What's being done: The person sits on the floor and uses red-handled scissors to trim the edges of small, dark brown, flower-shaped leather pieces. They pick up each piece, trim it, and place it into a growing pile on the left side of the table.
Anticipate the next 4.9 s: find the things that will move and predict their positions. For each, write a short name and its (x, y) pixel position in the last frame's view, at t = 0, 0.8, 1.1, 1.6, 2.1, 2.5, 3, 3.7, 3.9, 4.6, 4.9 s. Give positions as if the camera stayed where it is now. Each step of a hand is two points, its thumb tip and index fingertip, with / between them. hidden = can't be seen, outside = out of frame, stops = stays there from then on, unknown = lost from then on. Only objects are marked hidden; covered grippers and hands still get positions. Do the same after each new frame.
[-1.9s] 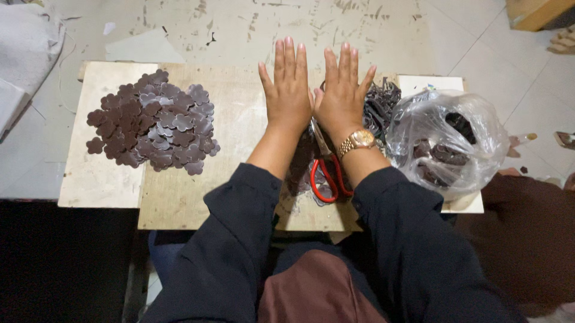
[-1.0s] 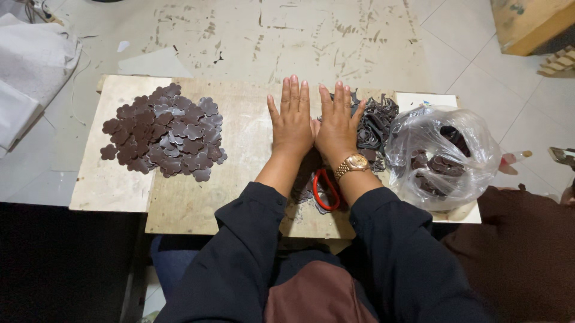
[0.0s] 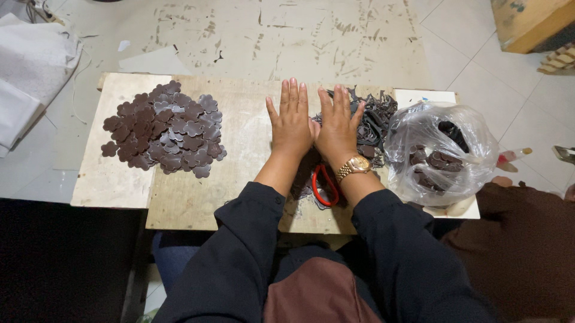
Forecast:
red-handled scissors: (323, 170) (326, 161) (332, 161) (358, 104) (364, 96) (377, 106) (380, 111) (344, 133) (371, 119) (352, 145) (334, 161)
dark brown flower-shaped leather piece: hidden hidden hidden (316, 108) (327, 118) (335, 131) (332, 130) (320, 121) (314, 121) (312, 118) (316, 121)
left hand: (318, 113)/(305, 66) (309, 160)/(301, 143) (310, 160)/(305, 149) (306, 107)/(308, 98) (320, 127)/(317, 116) (320, 134)/(322, 128) (320, 130)/(320, 127) (323, 123)/(338, 113) (302, 124)/(322, 114) (311, 123)/(316, 118) (314, 127)/(316, 123)
right hand: (306, 114)/(318, 74) (329, 184)/(341, 166) (331, 179)/(344, 168) (337, 120)/(342, 123) (340, 116)/(351, 112) (347, 129)/(358, 125) (353, 128)/(361, 123) (326, 144)/(342, 132) (340, 133)/(353, 127) (348, 151)/(334, 149) (331, 174)/(317, 170)

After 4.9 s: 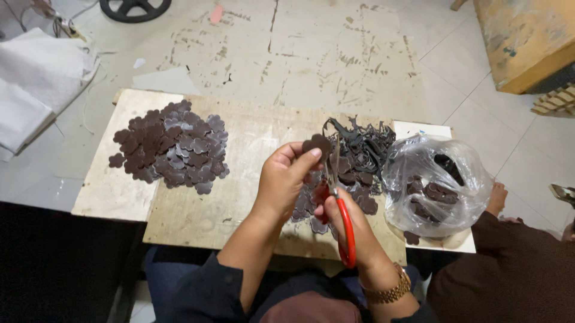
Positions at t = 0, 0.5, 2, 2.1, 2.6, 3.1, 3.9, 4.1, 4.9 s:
right hand: (329, 198)/(316, 194) (331, 199)/(315, 197) (335, 196)/(316, 202) (335, 194)/(317, 201) (331, 196)/(320, 205) (335, 198)/(316, 202) (339, 201)/(317, 207) stops

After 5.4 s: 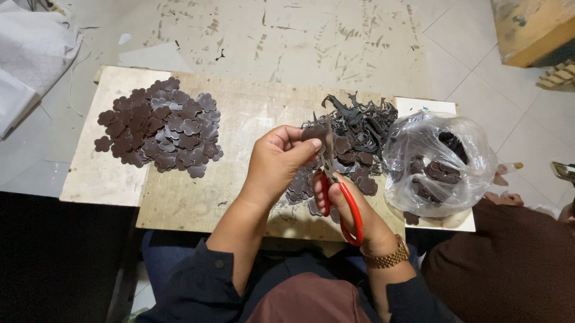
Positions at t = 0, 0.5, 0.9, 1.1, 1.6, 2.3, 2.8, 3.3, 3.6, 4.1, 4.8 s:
dark brown flower-shaped leather piece: (314, 135) (317, 143) (325, 150) (324, 146) (325, 146) (315, 144) (315, 144) (311, 142) (307, 138) stops
left hand: (315, 142)/(314, 137) (318, 148)/(316, 146) (320, 151)/(321, 153) (321, 144)/(320, 146) (323, 144)/(320, 146) (312, 139)/(312, 140) (313, 141)/(312, 142) (309, 138)/(308, 138) (311, 139)/(307, 134) (312, 142)/(308, 134) (310, 140)/(308, 127)
right hand: (335, 185)/(317, 191) (340, 187)/(316, 197) (344, 189)/(314, 200) (343, 187)/(315, 200) (332, 178)/(317, 187) (330, 182)/(322, 196) (331, 182)/(320, 193) (328, 183)/(324, 200) stops

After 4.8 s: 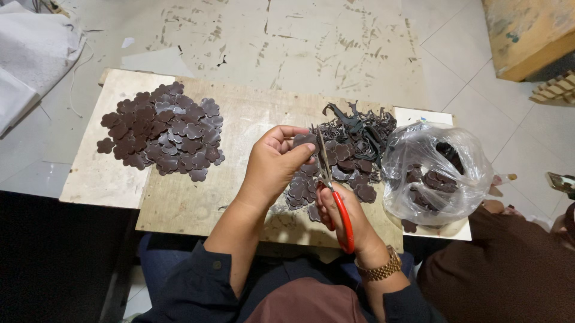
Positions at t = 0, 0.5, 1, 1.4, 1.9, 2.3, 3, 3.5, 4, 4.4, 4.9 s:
red-handled scissors: (327, 181) (326, 182) (325, 182) (321, 160) (317, 154) (316, 155) (318, 155) (325, 178) (335, 183) stops
dark brown flower-shaped leather piece: (305, 144) (307, 147) (307, 147) (287, 134) (277, 132) (276, 133) (280, 133) (300, 142) (315, 152) stops
left hand: (310, 146)/(309, 134) (311, 152)/(306, 136) (309, 151)/(309, 136) (291, 140)/(290, 130) (283, 138)/(280, 126) (280, 139)/(277, 127) (285, 139)/(282, 125) (304, 147)/(299, 135) (318, 157)/(312, 142) (320, 158)/(313, 143) (320, 158)/(317, 155)
right hand: (324, 189)/(322, 206) (326, 189)/(319, 205) (325, 190)/(320, 207) (307, 179)/(333, 169) (305, 173)/(338, 159) (304, 173)/(336, 159) (308, 174)/(339, 159) (320, 189)/(318, 202) (336, 200)/(320, 204) (336, 198)/(322, 206) (337, 199)/(323, 214)

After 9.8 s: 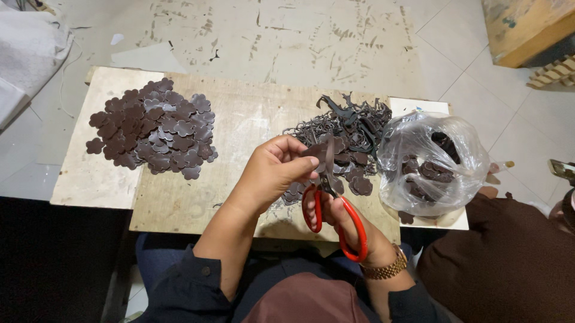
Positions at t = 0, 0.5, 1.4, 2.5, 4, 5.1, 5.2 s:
dark brown flower-shaped leather piece: (316, 155) (314, 157) (318, 156) (312, 153) (302, 151) (292, 144) (292, 144)
left hand: (313, 160)/(308, 155) (311, 159)/(309, 156) (317, 161)/(313, 162) (314, 153)/(313, 156) (305, 150)/(306, 150) (296, 143)/(296, 143) (295, 143)/(297, 144)
right hand: (340, 200)/(310, 213) (338, 199)/(314, 213) (329, 191)/(314, 203) (327, 190)/(310, 206) (320, 194)/(315, 213) (314, 197)/(312, 215) (313, 197)/(312, 215)

